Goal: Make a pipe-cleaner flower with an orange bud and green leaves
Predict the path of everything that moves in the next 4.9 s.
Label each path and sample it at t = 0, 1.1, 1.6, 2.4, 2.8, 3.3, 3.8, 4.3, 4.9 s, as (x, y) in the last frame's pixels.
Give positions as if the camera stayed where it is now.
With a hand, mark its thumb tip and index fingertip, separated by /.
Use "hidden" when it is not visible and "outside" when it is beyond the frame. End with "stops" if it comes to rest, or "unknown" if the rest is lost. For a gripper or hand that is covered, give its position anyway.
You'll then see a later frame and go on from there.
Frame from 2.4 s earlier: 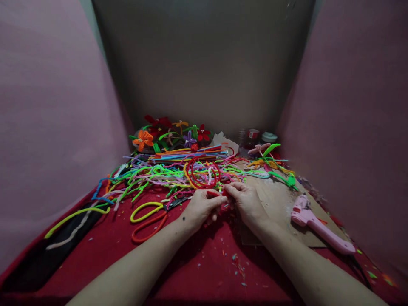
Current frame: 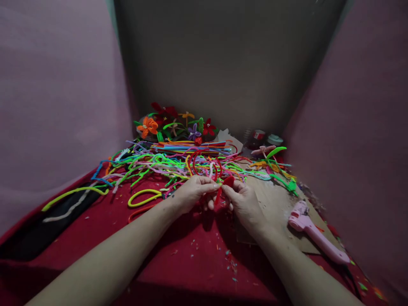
small red pipe-cleaner petal: (222, 190) (227, 183) (230, 183) (224, 191) (220, 192) (216, 195) (244, 181) (247, 193) (259, 188)
left hand: (222, 186)/(217, 197) (222, 189)/(222, 190) (225, 196)/(224, 201) (225, 190)/(223, 203) (223, 191)/(225, 201) (223, 190)/(223, 201) (208, 173)/(208, 177) (202, 176)/(202, 177) (207, 175)/(211, 172)
right hand: (221, 185)/(222, 193) (221, 187)/(223, 189) (223, 185)/(225, 187) (223, 183)/(223, 187) (228, 180)/(224, 189) (225, 180)/(222, 185) (247, 171)/(244, 179) (250, 172)/(244, 171) (223, 180)/(217, 186)

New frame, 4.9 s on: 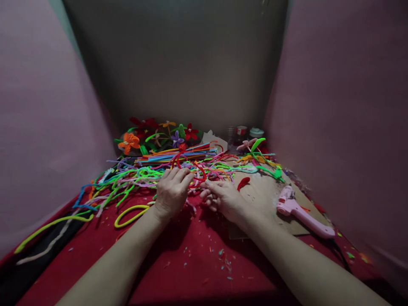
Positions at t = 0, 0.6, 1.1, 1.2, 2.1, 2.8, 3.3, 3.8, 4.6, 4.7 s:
long curled red pipe cleaner: (193, 173) (218, 165) (203, 170) (204, 170) (202, 169) (197, 166) (199, 173) (198, 176) (187, 182) (187, 181)
left hand: (191, 180)/(195, 176) (206, 192)/(210, 193) (204, 184)/(202, 189) (204, 185)/(203, 189) (205, 185)/(206, 188) (205, 185)/(204, 186) (206, 187)/(205, 192) (204, 186)/(206, 190) (197, 178)/(195, 188) (198, 179)/(197, 188)
right hand: (205, 182)/(201, 188) (214, 180)/(214, 179) (206, 186)/(208, 186) (207, 184)/(208, 184) (206, 188)/(205, 187) (208, 183)/(205, 190) (204, 189)/(202, 196) (203, 191)/(203, 199) (198, 202)/(205, 202) (198, 205)/(203, 206)

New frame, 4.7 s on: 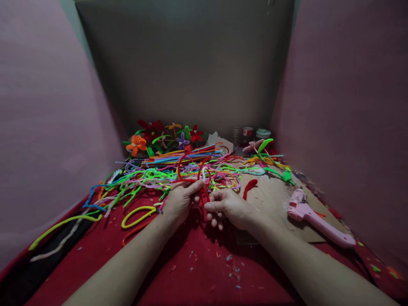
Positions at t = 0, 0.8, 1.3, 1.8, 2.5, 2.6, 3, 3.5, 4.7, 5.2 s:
small red pipe-cleaner petal: (250, 185) (250, 185) (247, 191) (224, 181) hidden hidden hidden hidden hidden hidden
long curled red pipe cleaner: (193, 183) (180, 173) (177, 175) (185, 180) (190, 172) stops
left hand: (204, 180)/(202, 190) (190, 170)/(188, 171) (181, 170)/(180, 169) (178, 168)/(170, 158) (178, 171)/(179, 161) (178, 171)/(180, 163) (182, 173)/(186, 169) (181, 170)/(185, 164) (252, 159)/(251, 157) (245, 156)/(248, 156)
right hand: (203, 207)/(209, 208) (207, 207)/(210, 212) (255, 182)/(251, 183) (231, 178)/(228, 180) (248, 156)/(246, 159) (251, 160)/(248, 162) (265, 159)/(266, 156) (268, 161)/(269, 162) (265, 160)/(265, 157) (265, 160)/(264, 160)

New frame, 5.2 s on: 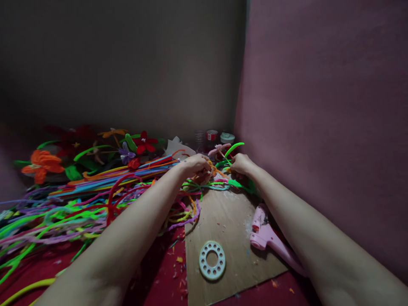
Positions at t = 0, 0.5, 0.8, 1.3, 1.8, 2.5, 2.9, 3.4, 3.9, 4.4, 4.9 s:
orange pipe-cleaner petal: (214, 167) (213, 165) (212, 163) (223, 163) (226, 163) (212, 148) (194, 139) (197, 132) (181, 131) (200, 166) (202, 172)
yellow-orange pipe-cleaner petal: hidden hidden hidden hidden hidden (221, 161) (205, 135) (212, 131) (194, 124) (215, 185) (212, 194)
left hand: (209, 169)/(212, 169) (215, 177)/(216, 173) (206, 165)/(208, 164) (229, 169)/(226, 170) (228, 173)/(225, 169) (214, 159)/(212, 158) (205, 145)/(206, 146) (213, 141)/(209, 144) (198, 139)/(196, 142) (198, 191)/(193, 189) (208, 173)/(207, 186)
right hand: (231, 171)/(230, 170) (229, 171)/(228, 171) (228, 170)/(227, 170) (227, 170)/(227, 170) (224, 169)/(226, 166) (229, 169)/(229, 168) (229, 170)/(229, 167) (217, 172)/(212, 159) (181, 189)/(187, 194) (213, 162)/(208, 161) (210, 201)/(207, 196)

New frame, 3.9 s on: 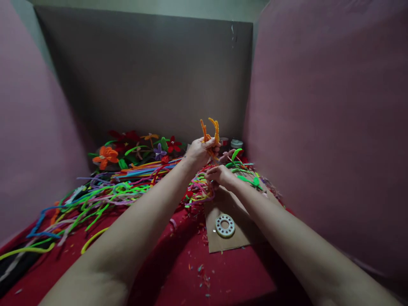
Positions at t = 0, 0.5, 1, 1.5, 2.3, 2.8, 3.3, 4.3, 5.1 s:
orange pipe-cleaner petal: (205, 134) (215, 161) (217, 166) (218, 182) (211, 186) (216, 183) (216, 185) (206, 192) (206, 192)
yellow-orange pipe-cleaner petal: (215, 129) (228, 171) (225, 180) (225, 176) (237, 168) (236, 171) (223, 184) hidden (224, 194)
left hand: (218, 139)/(216, 141) (216, 175)/(213, 173) (222, 164)/(221, 173) (223, 187)/(226, 186) (218, 183)/(219, 179) (216, 188)/(220, 178) (213, 179)/(214, 170) (126, 215)/(130, 212) (168, 197)/(172, 199)
right hand: (202, 176)/(207, 179) (225, 158)/(222, 157) (223, 185)/(221, 181) (223, 175)/(226, 176) (228, 171)/(231, 174) (229, 174)/(230, 176) (225, 182)/(224, 176) (209, 186)/(200, 183) (160, 264)/(155, 266)

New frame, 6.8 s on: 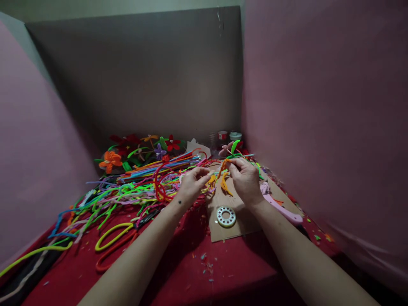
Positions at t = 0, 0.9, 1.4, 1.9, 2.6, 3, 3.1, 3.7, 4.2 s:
orange pipe-cleaner petal: (224, 166) (199, 189) (196, 186) (181, 188) (181, 189) (181, 189) (181, 189) (178, 188) (177, 187)
pink hot glue gun: (277, 205) (270, 203) (278, 189) (223, 161) (217, 179) stops
left hand: (214, 176)/(212, 174) (205, 187)/(207, 190) (204, 185)/(206, 186) (190, 184)/(192, 187) (192, 185)/(192, 190) (192, 185)/(191, 190) (191, 185)/(191, 191) (189, 184)/(187, 190) (188, 182)/(186, 190)
right hand: (227, 163)/(223, 165) (270, 207)/(271, 191) (269, 203)/(271, 188) (216, 170)/(212, 178) (210, 185)/(212, 201) (212, 185)/(214, 201) (211, 186)/(215, 202) stops

